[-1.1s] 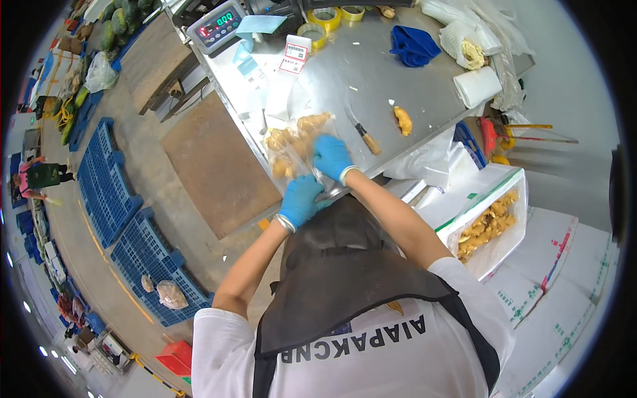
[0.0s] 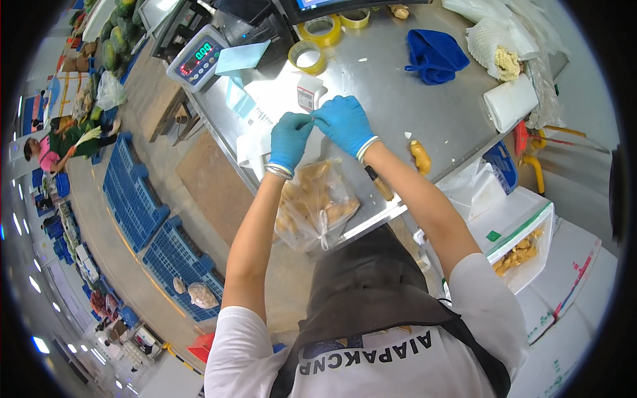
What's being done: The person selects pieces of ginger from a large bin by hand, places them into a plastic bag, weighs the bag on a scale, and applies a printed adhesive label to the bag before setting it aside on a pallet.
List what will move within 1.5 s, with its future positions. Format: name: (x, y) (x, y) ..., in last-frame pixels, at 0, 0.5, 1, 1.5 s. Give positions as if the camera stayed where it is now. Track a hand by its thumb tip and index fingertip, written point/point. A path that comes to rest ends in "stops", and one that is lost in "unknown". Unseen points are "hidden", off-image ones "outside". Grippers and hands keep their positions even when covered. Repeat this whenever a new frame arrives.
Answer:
clear plastic bag of ginger: (314, 202) (314, 202) (302, 197) (301, 257)
white label backing strip: (310, 124) (293, 132) stops
left hand: (310, 124)/(308, 120) (268, 160)/(251, 152) (296, 215)/(287, 209) (280, 265)/(292, 261)
right hand: (317, 121)/(318, 119) (338, 173)/(334, 167) (312, 211)/(296, 183) (309, 274)/(280, 247)

